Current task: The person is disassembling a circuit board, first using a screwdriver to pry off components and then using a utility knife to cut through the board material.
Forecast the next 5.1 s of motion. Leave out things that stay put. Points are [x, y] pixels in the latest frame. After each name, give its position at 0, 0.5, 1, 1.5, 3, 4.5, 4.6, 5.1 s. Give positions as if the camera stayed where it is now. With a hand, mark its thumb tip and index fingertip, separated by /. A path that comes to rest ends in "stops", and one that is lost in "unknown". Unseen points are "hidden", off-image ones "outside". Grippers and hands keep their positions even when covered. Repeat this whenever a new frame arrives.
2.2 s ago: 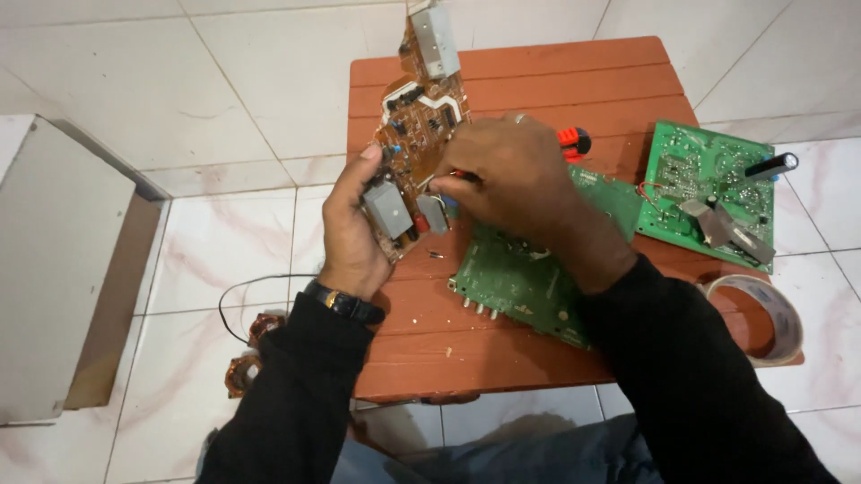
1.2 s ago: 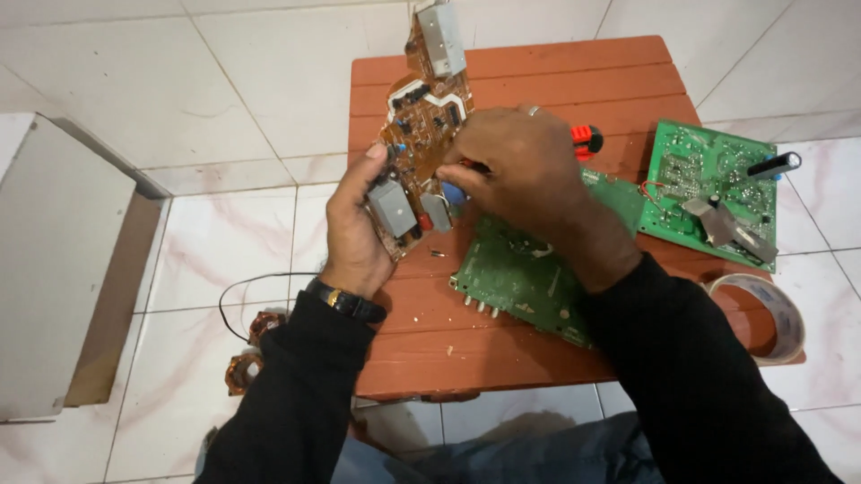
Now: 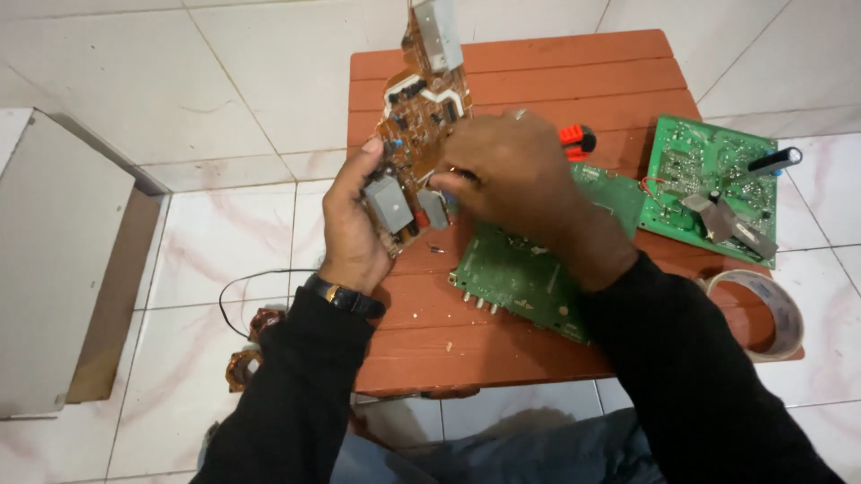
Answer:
small red and black screwdriver: [461, 173] [483, 150] [478, 162] [470, 172] [471, 171] [475, 164] [469, 169] [495, 132]
left hand: [368, 142]/[386, 144] [372, 141]/[393, 143] [369, 143]/[395, 138] [371, 146]/[393, 140] [379, 138]/[397, 135] [379, 142]/[392, 135] [377, 137]/[392, 129] [370, 136]/[389, 119]
right hand: [422, 175]/[455, 180] [439, 154]/[458, 153] [436, 172]/[455, 170] [425, 176]/[457, 175] [429, 177]/[463, 174] [435, 172]/[459, 174] [430, 180]/[456, 178] [451, 139]/[471, 134]

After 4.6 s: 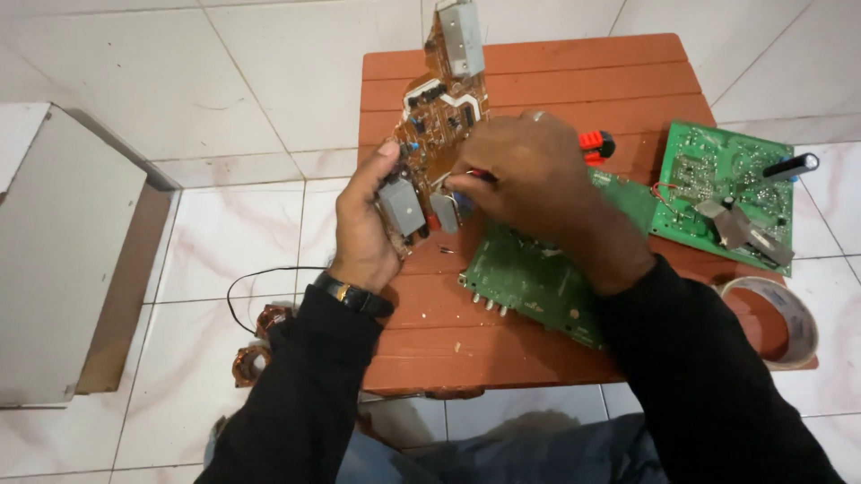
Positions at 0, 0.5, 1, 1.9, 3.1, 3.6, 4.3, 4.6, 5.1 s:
brown circuit board: [435, 136] [429, 133] [431, 121] [453, 126] [462, 129] [457, 125] [441, 132] stops
small red and black screwdriver: [478, 173] [505, 137] [568, 73] [574, 68] [574, 71] [572, 74] [563, 76] [529, 103] [501, 120]
left hand: [387, 141]/[401, 133] [380, 141]/[399, 123] [370, 147]/[393, 113] [370, 164]/[396, 134] [384, 160]/[424, 137] [383, 142]/[411, 117] [382, 145]/[406, 123] stops
right hand: [439, 184]/[465, 182] [461, 144]/[480, 139] [532, 58]/[541, 58] [538, 53]/[546, 53] [545, 51]/[557, 60] [539, 55]/[547, 64] [524, 60]/[526, 76] [489, 96]/[501, 107] [462, 112]/[468, 124]

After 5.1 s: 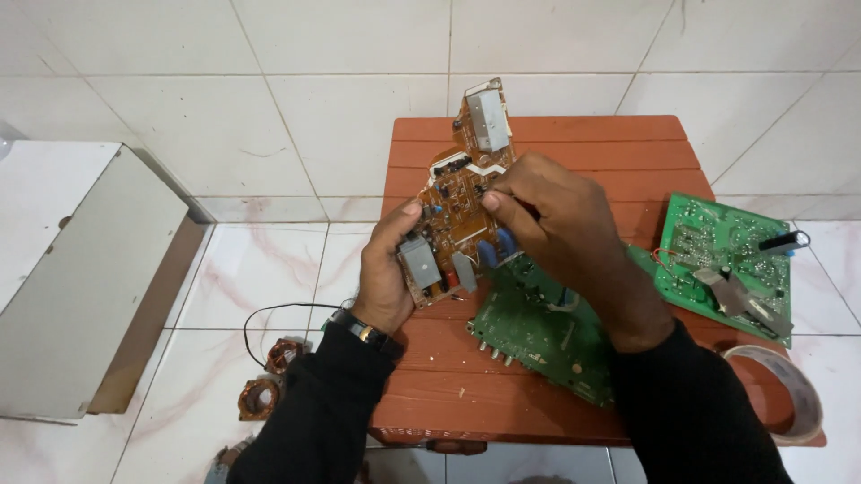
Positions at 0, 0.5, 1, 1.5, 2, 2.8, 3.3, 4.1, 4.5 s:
small red and black screwdriver: [518, 202] [512, 199] [490, 218] [493, 219] [494, 226] [493, 226] [492, 232] stops
right hand: [485, 193]/[489, 201] [493, 200]/[487, 194] [473, 217]/[462, 210] [468, 222]/[479, 221] [469, 231]/[477, 229] [464, 232]/[476, 231] [459, 236]/[476, 233] stops

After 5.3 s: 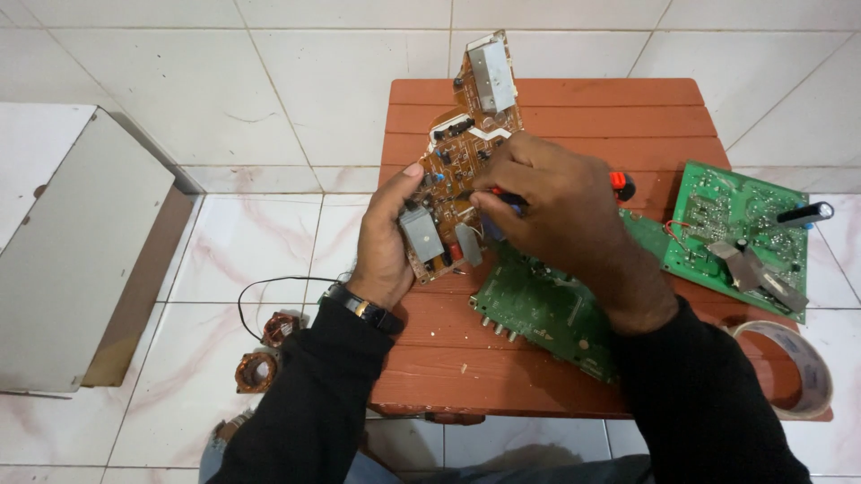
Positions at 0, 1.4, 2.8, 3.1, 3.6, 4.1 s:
small red and black screwdriver: [500, 194] [499, 195] [496, 209] stops
right hand: [465, 196]/[484, 196] [463, 198]/[480, 197] [459, 206]/[489, 213] [464, 203]/[483, 209] [461, 206]/[483, 214] [470, 202]/[481, 206]

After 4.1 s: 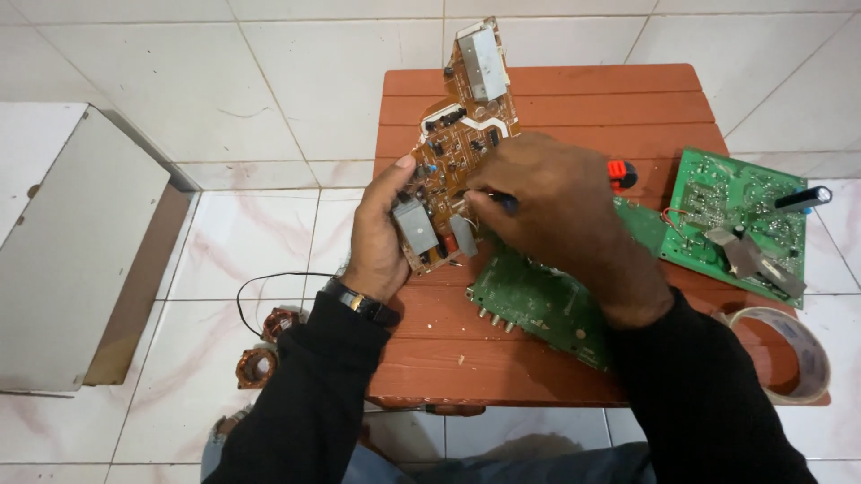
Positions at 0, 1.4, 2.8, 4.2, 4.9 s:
small red and black screwdriver: [495, 196] [494, 201] [503, 168] [493, 169] [492, 167]
left hand: [406, 161]/[427, 167] [407, 162]/[425, 167] [411, 161]/[434, 161] [405, 170]/[439, 157] [410, 164]/[442, 153]
right hand: [467, 192]/[479, 196] [457, 197]/[476, 200] [474, 157]/[487, 158] stops

